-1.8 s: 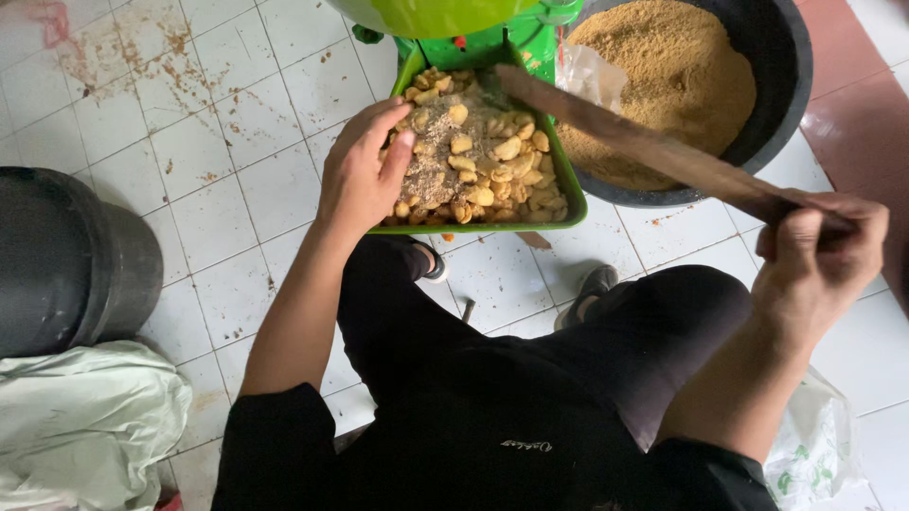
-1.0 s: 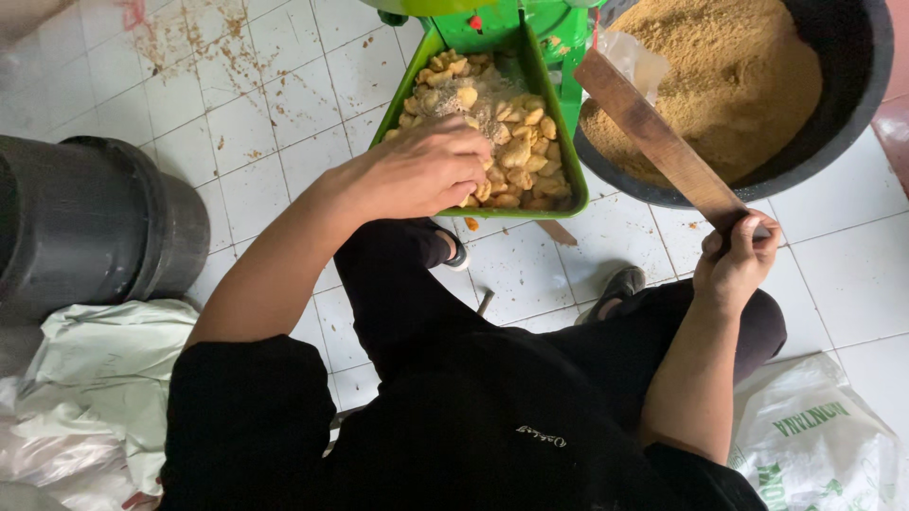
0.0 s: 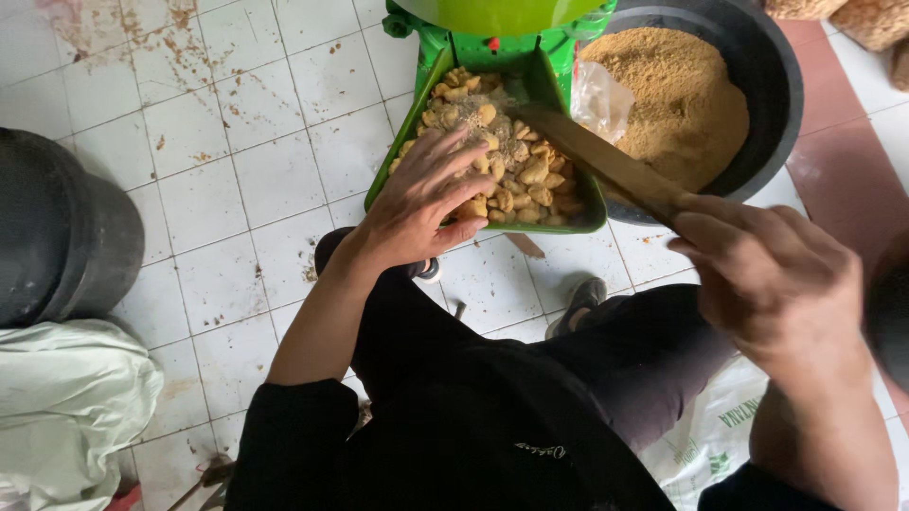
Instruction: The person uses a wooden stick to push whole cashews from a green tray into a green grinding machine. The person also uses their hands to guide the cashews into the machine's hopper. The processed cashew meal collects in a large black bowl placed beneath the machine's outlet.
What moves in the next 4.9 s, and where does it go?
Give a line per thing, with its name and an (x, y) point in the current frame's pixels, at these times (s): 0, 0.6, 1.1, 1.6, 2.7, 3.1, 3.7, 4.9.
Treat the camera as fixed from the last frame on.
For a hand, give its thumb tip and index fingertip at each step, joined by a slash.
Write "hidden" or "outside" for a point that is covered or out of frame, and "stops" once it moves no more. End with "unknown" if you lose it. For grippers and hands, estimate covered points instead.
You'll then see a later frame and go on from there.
flat wooden stick: (618, 170) (555, 142) (615, 172) (786, 151) (679, 209) (677, 201) (667, 203) (669, 204)
left hand: (487, 223)/(488, 183) (482, 220)/(480, 168) (486, 224)/(483, 167) (475, 201)/(469, 154) (432, 119)/(417, 97) (432, 122)/(417, 98) (447, 125)/(430, 101) (450, 124)/(431, 102)
right hand: (694, 239)/(707, 232) (592, 198)/(584, 176) (700, 262)/(715, 234) outside (695, 214)/(696, 206) (687, 209)/(687, 201) (675, 212)/(675, 204) (672, 212)/(674, 204)

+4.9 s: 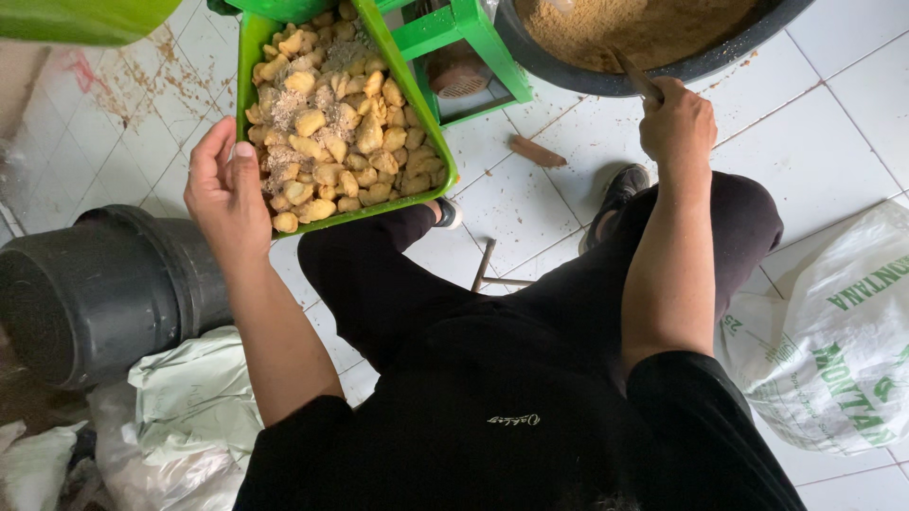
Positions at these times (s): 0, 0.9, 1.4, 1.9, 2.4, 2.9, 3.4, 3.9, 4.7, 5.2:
flat wooden stick: (643, 82) (632, 85) (636, 85) (632, 87) (633, 88) (628, 90) (631, 88) (628, 94) (627, 92) (621, 84)
left hand: (246, 144)/(229, 125) (238, 8)/outside (293, 8)/(290, 16) outside outside outside (231, 29)/(220, 7) (254, 69)/outside (242, 38)/outside outside
right hand: (648, 93)/(653, 78) (653, 97)/(652, 80) (657, 93)/(656, 78) (654, 93)/(653, 77) (653, 91)/(654, 74) (651, 95)/(651, 81) (655, 97)/(653, 82) (655, 96)/(654, 82) (667, 93)/(664, 81) (680, 86)/(680, 76)

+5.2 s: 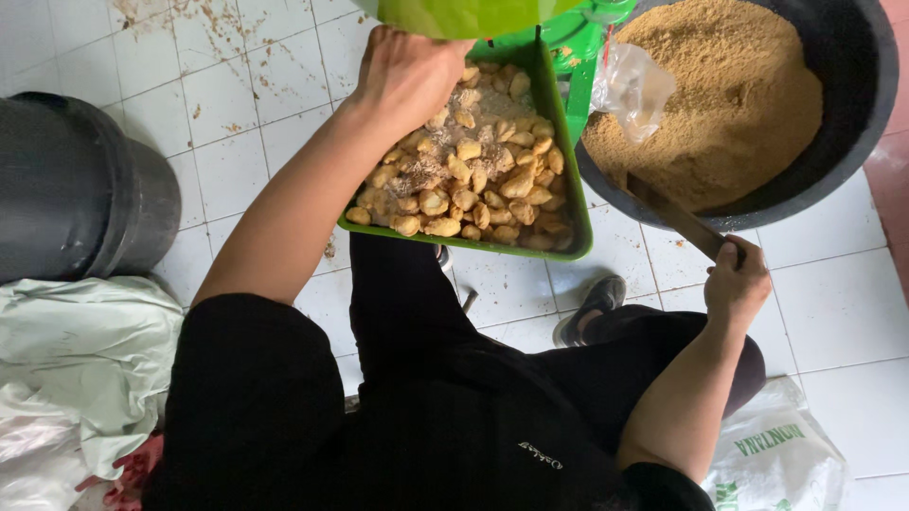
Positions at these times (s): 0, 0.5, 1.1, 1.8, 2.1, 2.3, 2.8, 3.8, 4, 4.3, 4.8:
flat wooden stick: (682, 221) (683, 224) (690, 216) (722, 186) (717, 188) (723, 191) (739, 195) (733, 185) (710, 160) (659, 135) (634, 128)
left hand: (458, 42)/(463, 27) (436, 55)/(441, 57) (432, 51)/(431, 43) (424, 162)/(411, 119) (391, 138)/(387, 117) (392, 135)/(387, 118) (379, 125)/(375, 111) (476, 206)/(456, 141) (468, 210)/(444, 144) (498, 244)/(482, 169) (463, 264)/(437, 187)
right hand: (731, 244)/(729, 235) (737, 244)/(734, 236) (745, 240)/(741, 233) (773, 227)/(765, 223) (763, 214)/(754, 214) (769, 209)/(761, 209) (775, 209)/(775, 201) (790, 204)/(779, 200) (773, 184)/(758, 186) (718, 150)/(709, 153) (605, 78)/(593, 82)

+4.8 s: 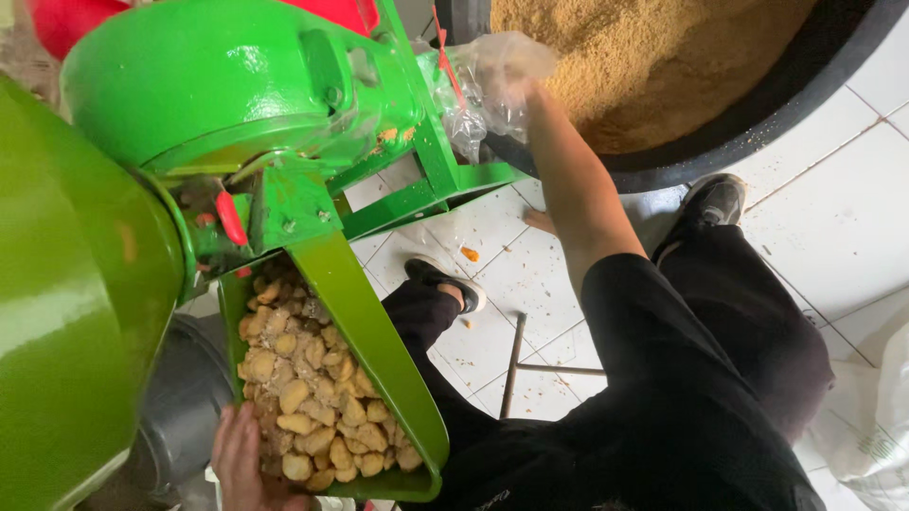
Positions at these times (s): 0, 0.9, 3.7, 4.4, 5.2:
flat wooden stick: (548, 78) (490, 93) (719, 12) (622, 72) (633, 82)
right hand: (476, 45)/(470, 54) (525, 67)/(518, 64) (707, 52)/(718, 52) (650, 121)/(674, 86) (693, 59)/(701, 67)

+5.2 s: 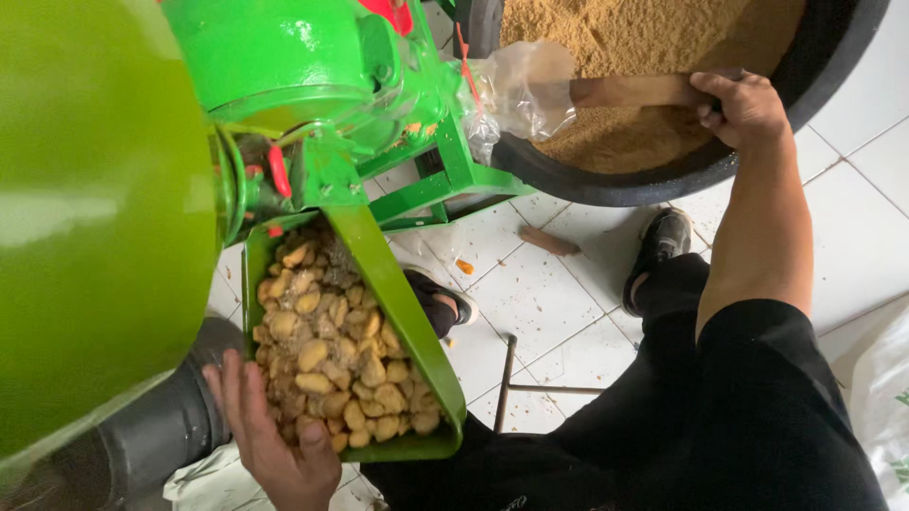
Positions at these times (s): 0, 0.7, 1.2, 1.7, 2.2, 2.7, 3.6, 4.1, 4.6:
flat wooden stick: (639, 91) (552, 82) (606, 69) (659, 55) (529, 78) (718, 28) outside outside outside
pale yellow cashew piece: (449, 341) (449, 341) (449, 341) (449, 341) (449, 341) (449, 341) (449, 341) (424, 333) (398, 324)
left hand: (310, 418)/(249, 367) (260, 413)/(246, 396) (254, 411)/(252, 400) (263, 413)/(249, 397) (315, 426)/(262, 389) (321, 393)/(275, 353) (321, 248)/(318, 246) (512, 305)/(497, 290) (418, 302)/(418, 300)
right hand: (694, 72)/(701, 80) (587, 70)/(585, 74) (470, 82)/(465, 94) (744, 28)/(745, 35) (547, 66)/(540, 67) (765, 64)/(775, 45) (349, 280)/(296, 239) unknown

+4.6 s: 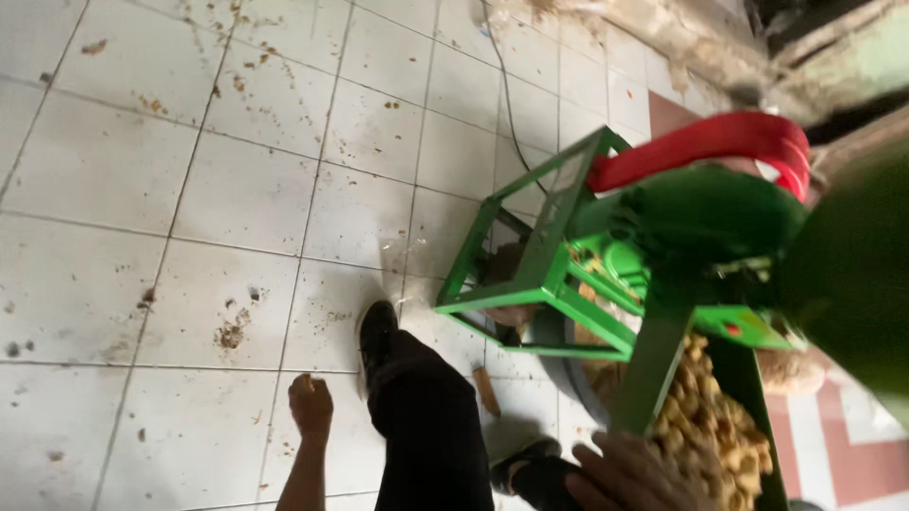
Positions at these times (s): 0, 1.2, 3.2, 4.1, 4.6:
flat wooden stick: (647, 394) (647, 394) outside outside (784, 448)
left hand: (316, 370)/(306, 365) (682, 433)/(666, 402) (694, 448)/(675, 396) (683, 318)/(696, 283) (666, 289)/(667, 277)

